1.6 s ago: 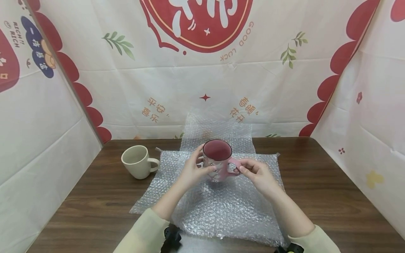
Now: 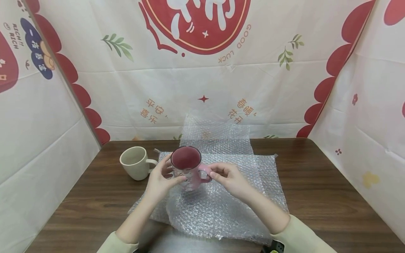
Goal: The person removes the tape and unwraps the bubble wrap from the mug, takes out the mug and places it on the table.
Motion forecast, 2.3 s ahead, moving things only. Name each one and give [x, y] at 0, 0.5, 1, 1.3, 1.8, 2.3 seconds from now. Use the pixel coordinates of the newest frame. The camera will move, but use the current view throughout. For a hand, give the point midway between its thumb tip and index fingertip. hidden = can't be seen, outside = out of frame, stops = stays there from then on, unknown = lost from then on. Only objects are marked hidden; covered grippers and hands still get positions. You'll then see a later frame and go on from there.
pink patterned mug: [187, 168] [170, 174] [152, 180] [142, 182] [126, 183] [117, 186]
left hand: [186, 165] [168, 171] [153, 177] [141, 181] [124, 183] [114, 186]
right hand: [213, 173] [196, 175] [180, 179] [169, 182] [152, 182] [142, 183]

